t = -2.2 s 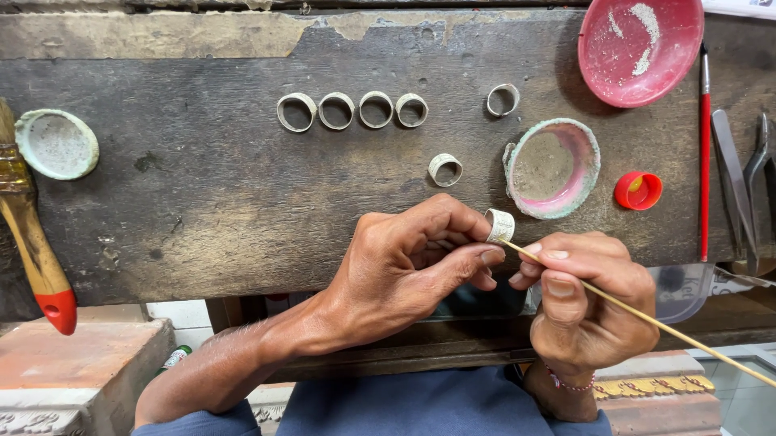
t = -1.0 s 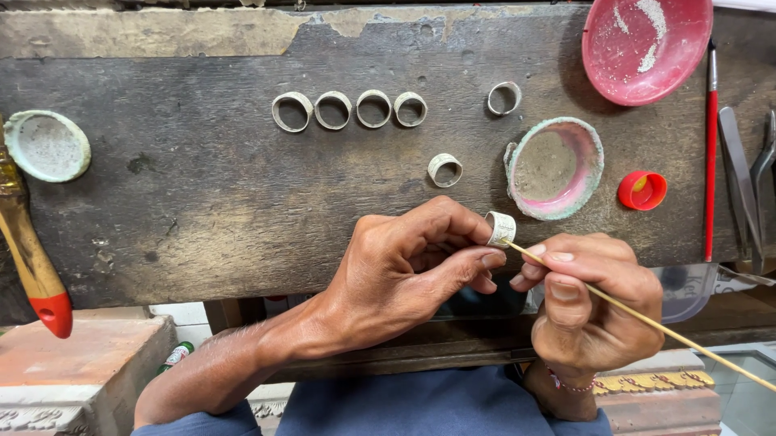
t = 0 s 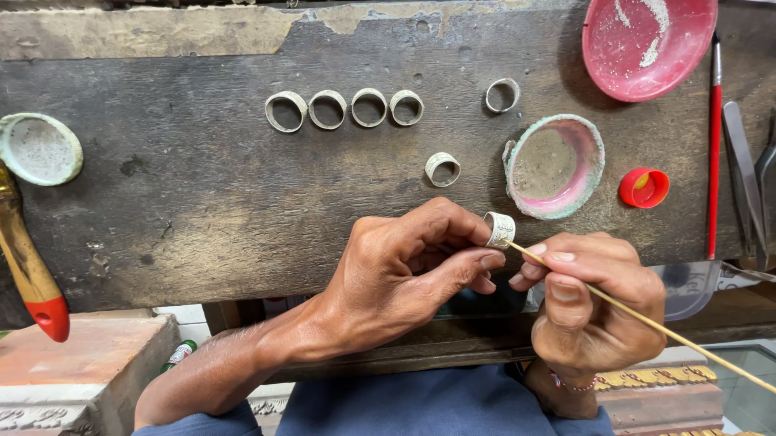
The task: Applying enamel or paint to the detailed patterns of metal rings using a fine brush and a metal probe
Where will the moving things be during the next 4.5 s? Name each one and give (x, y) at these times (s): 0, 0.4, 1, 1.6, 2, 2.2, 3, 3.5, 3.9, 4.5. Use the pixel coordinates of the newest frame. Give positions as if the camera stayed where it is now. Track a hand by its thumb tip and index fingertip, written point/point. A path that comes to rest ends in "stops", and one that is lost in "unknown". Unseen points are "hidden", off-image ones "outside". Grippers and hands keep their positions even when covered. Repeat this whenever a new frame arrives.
thin wooden skewer: (644, 319) (646, 320) (651, 330) (760, 294) outside outside (737, 333) (662, 333) stops
right hand: (562, 272)/(557, 259) (564, 274)/(560, 262) (565, 276)/(565, 267) (697, 225)/(688, 227) (706, 218)/(689, 218) (696, 215)/(682, 214) (684, 288)/(672, 275) (571, 276)/(568, 264) (567, 273)/(564, 261) (569, 277)/(559, 262)

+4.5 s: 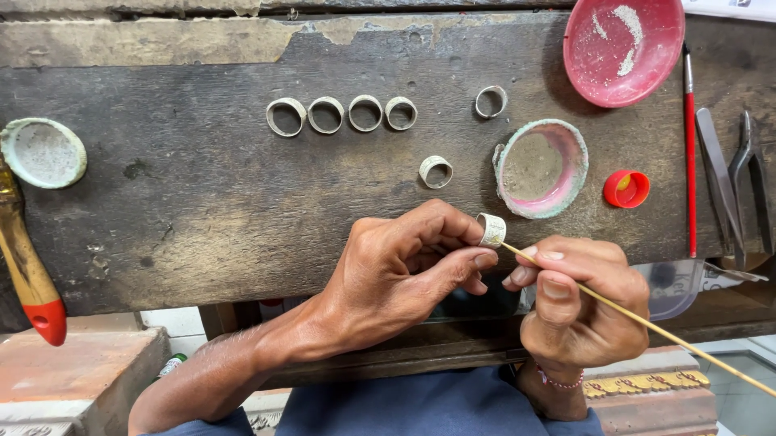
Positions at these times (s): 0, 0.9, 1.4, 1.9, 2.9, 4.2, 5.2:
white patterned ring: (491, 230) (466, 205) (455, 193) (462, 207) (468, 205) stops
thin wooden skewer: (640, 320) (694, 134) stops
metal tweezers: (720, 182) (720, 182) (708, 172) (714, 291) (597, 330) (586, 318) (570, 323)
left hand: (490, 259)/(483, 249) (466, 239)/(461, 224) (459, 229)/(450, 214) (465, 242)/(456, 230) stops
right hand: (557, 272)/(548, 259) (759, 198)/(762, 182) (716, 195)/(726, 179) (746, 305)/(732, 256) (542, 293)/(545, 282) (548, 291)/(552, 271) (529, 297)/(540, 280)

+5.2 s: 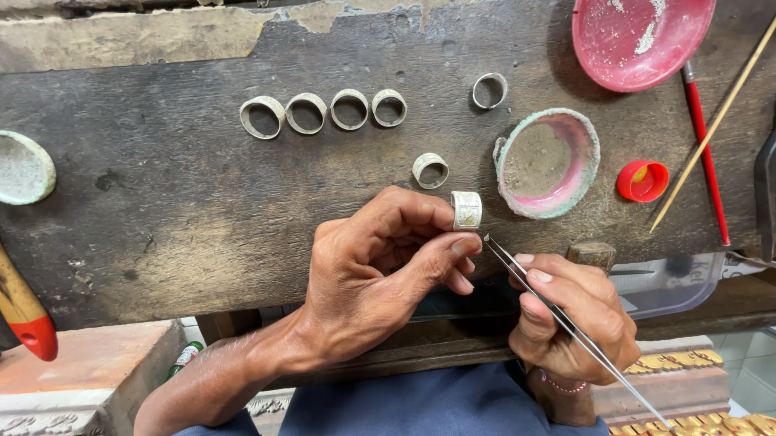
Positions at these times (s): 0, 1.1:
white patterned ring: (467, 210) (475, 224)
metal tweezers: (577, 332) (591, 356)
left hand: (468, 251)/(456, 231) (476, 264)/(462, 251)
right hand: (534, 303)/(545, 283) (557, 331)/(577, 309)

